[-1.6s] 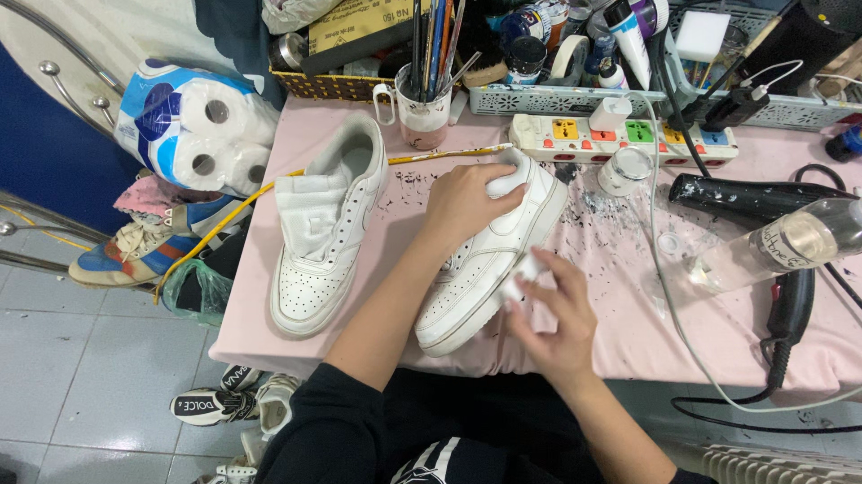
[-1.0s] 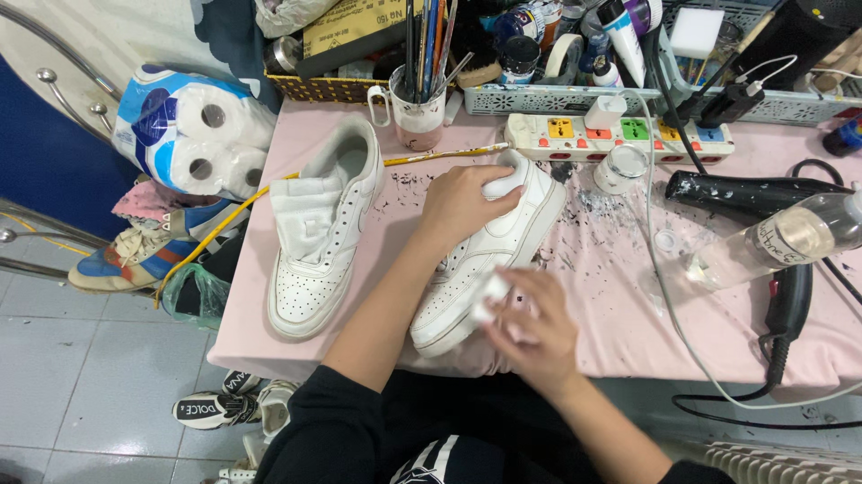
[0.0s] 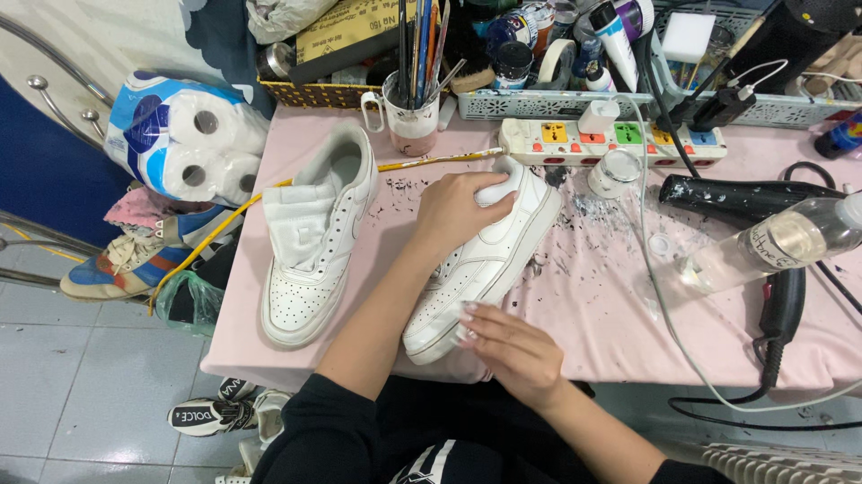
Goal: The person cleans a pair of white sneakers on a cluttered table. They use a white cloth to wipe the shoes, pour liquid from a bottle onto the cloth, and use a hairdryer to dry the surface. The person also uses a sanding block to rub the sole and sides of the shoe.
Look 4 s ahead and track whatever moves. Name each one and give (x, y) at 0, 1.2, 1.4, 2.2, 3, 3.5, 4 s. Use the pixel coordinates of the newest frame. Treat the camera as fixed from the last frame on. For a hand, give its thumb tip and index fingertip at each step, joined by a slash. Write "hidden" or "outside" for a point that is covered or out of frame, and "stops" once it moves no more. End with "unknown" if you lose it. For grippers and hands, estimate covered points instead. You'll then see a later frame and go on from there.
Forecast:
white sneaker: (485, 262) (489, 264) (489, 263) (486, 265) (479, 271) (500, 251) (494, 255)
small white cleaning pad: (467, 324) (547, 239) (509, 295) (513, 285) (558, 218) (591, 200) (592, 168)
left hand: (515, 201)/(502, 180) (513, 209)/(506, 181) (513, 210)/(511, 182) (509, 209)/(513, 186) (501, 218)/(517, 198) (471, 180)/(481, 166) (471, 191)/(506, 181)
right hand: (470, 344)/(481, 338) (536, 265)/(551, 253) (506, 312)/(519, 299) (526, 297)/(529, 296) (569, 233)/(575, 242) (601, 209)/(599, 213) (596, 180)/(593, 184)

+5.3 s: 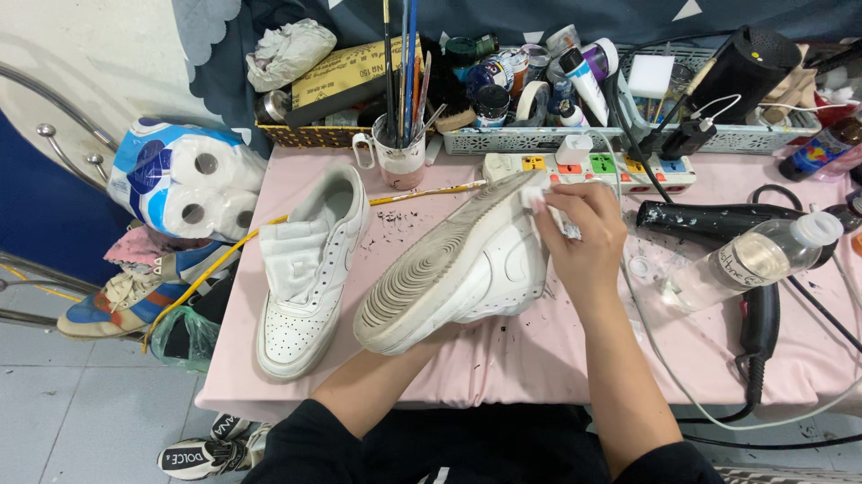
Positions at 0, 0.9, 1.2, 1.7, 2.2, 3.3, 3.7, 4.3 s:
white sneaker: (465, 265) (471, 270) (458, 269) (487, 278) (499, 256) (490, 274) stops
small white cleaning pad: (541, 202) (540, 216) (497, 239) (566, 226) (578, 257) (556, 254) (586, 254) (602, 259)
left hand: (441, 241)/(473, 228) (456, 233)/(497, 224) (437, 232)/(476, 221) (466, 241)/(511, 242) (413, 217)/(446, 211) (440, 238)/(436, 221) stops
right hand: (535, 209)/(543, 194) (563, 219)/(555, 206) (528, 246)/(515, 237) (577, 243)/(577, 220) (584, 271)/(590, 253) (576, 266)/(572, 254) (600, 269)/(597, 253) (612, 280)/(613, 266)

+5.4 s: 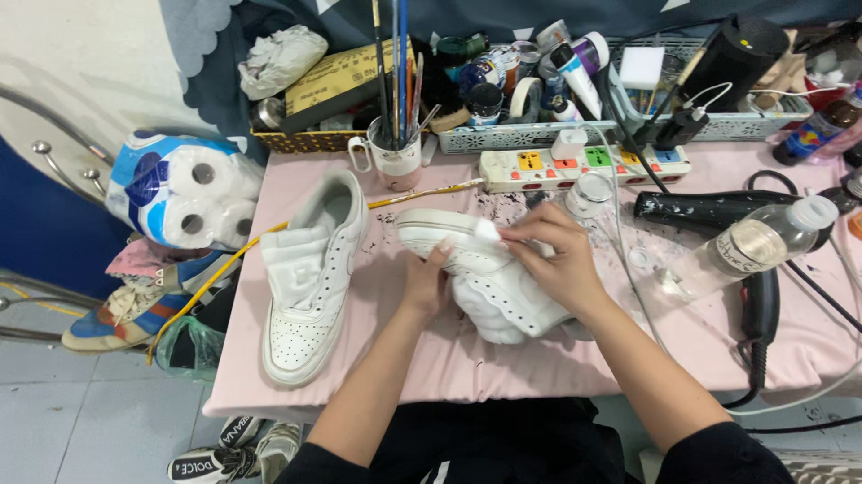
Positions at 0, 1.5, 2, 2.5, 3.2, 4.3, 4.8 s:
white sneaker: (488, 276) (500, 223) (513, 231) (517, 223) (484, 269) (474, 273) (472, 272)
small white cleaning pad: (488, 231) (522, 139) (560, 153) (597, 150) (491, 197) (498, 247) (456, 206)
left hand: (449, 245)/(447, 228) (556, 213)/(466, 118) (576, 221)/(488, 125) (540, 211)/(505, 115) (429, 212)/(402, 171) (414, 202)/(408, 182) (414, 201)/(409, 182)
right hand: (504, 244)/(500, 231) (562, 160)/(550, 131) (597, 174)/(591, 147) (588, 174)/(595, 169) (509, 219)/(505, 193) (508, 258)/(510, 243) (471, 227)/(463, 201)

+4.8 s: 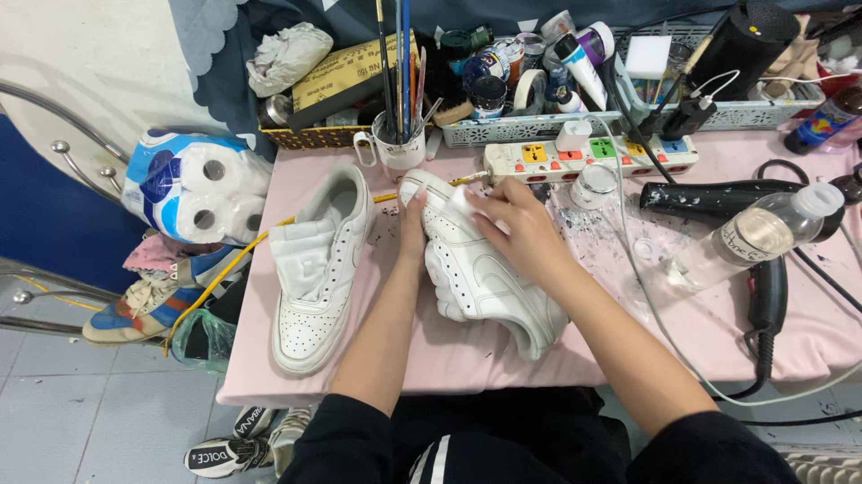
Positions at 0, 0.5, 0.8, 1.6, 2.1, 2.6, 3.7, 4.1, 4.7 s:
white sneaker: (478, 266) (484, 267) (483, 264) (489, 248) (484, 238) (502, 203) (486, 165) (465, 195) (460, 204)
small white cleaning pad: (461, 199) (555, 276) (583, 302) (590, 256) (588, 261) (583, 188) (567, 89) (526, 213) (513, 145)
left hand: (419, 196)/(415, 178) (420, 199)/(418, 185) (418, 197)/(418, 185) (428, 190)/(386, 190) (572, 285)/(548, 253) (549, 200)/(519, 183) (508, 127)/(487, 118) (421, 139)/(433, 138) (372, 152)/(383, 147)
right hand: (475, 220)/(467, 195) (575, 310)/(564, 283) (590, 329)/(589, 312) (594, 274)/(597, 247) (599, 269)/(596, 250) (600, 185)/(588, 177) (563, 137)/(581, 94) (536, 251)/(530, 226) (530, 177)/(535, 143)

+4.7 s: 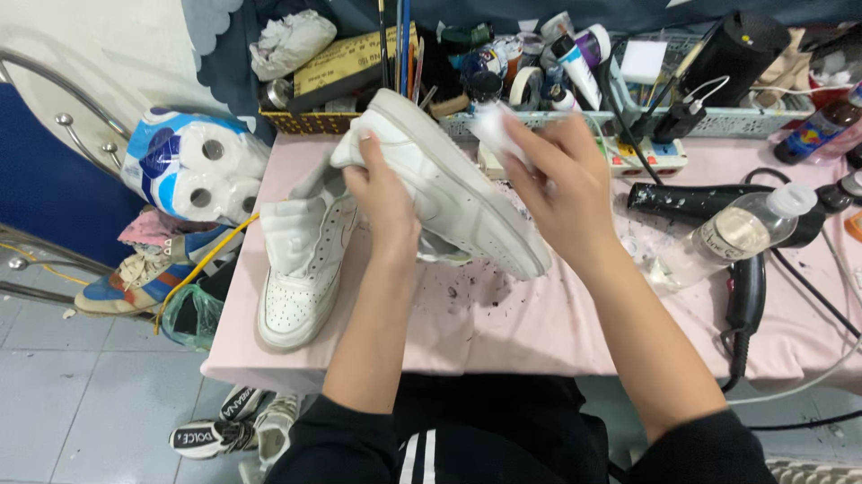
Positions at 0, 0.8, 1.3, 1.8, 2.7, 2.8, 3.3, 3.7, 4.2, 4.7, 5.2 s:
white sneaker: (444, 188) (440, 197) (435, 194) (419, 182) (413, 241) (414, 241) (419, 263) stops
small white cleaning pad: (493, 129) (534, 242) (553, 232) (592, 242) (452, 151) (448, 151) (455, 150) stops
clear plastic bottle with white cap: (727, 238) (727, 238) (727, 238) (727, 238) (727, 238) (727, 238) (727, 238) (738, 243) (741, 241) (737, 237) (746, 227)
left hand: (362, 133)/(375, 131) (355, 147)/(366, 157) (335, 159)/(348, 162) (359, 123)/(364, 134) (465, 192)/(460, 192) (466, 191)/(460, 193) (592, 197)/(569, 166) (735, 248)/(738, 180) (760, 271)/(768, 200) (760, 263)/(765, 194) (780, 256)/(774, 184)
right hand: (509, 161)/(512, 127) (543, 269)/(541, 254) (574, 258)/(580, 238) (597, 255)/(598, 234) (462, 160)/(463, 143) (454, 154)/(453, 134) (637, 269)/(640, 232) (625, 262)/(625, 239) (828, 207)/(847, 178) (831, 209)/(838, 185) (813, 205)/(847, 182)

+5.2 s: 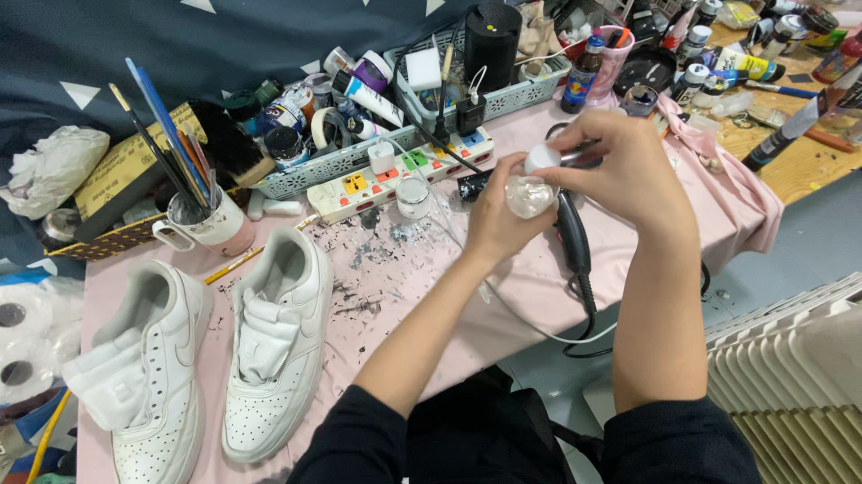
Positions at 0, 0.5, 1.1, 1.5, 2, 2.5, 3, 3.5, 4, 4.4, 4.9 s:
white sneaker: (276, 343) (276, 343) (276, 343) (276, 343) (276, 343) (276, 343) (294, 336) (321, 327) (374, 308) (301, 279) (268, 255)
clear plastic bottle with white cap: (529, 196) (481, 221) (405, 218) (388, 215) (352, 235) outside (76, 243) (35, 257) stops
left hand: (557, 213)/(527, 157) (507, 250)/(471, 184) (438, 233)/(377, 194) (430, 226)/(367, 179) (390, 255)/(340, 195) outside (98, 218)/(31, 220) (57, 202)/outside (321, 246)/(336, 237) (196, 267)/(238, 239) (199, 322)/(187, 318)
right hand: (543, 172)/(558, 145) (462, 176)/(428, 135) (380, 175)/(378, 95) (349, 172)/(336, 130) (291, 204)/(239, 123) (248, 248)/(231, 215) (310, 251)/(297, 232) (335, 241)/(317, 219) (356, 225)/(336, 202) (352, 182)/(320, 189) (388, 228)/(350, 220)

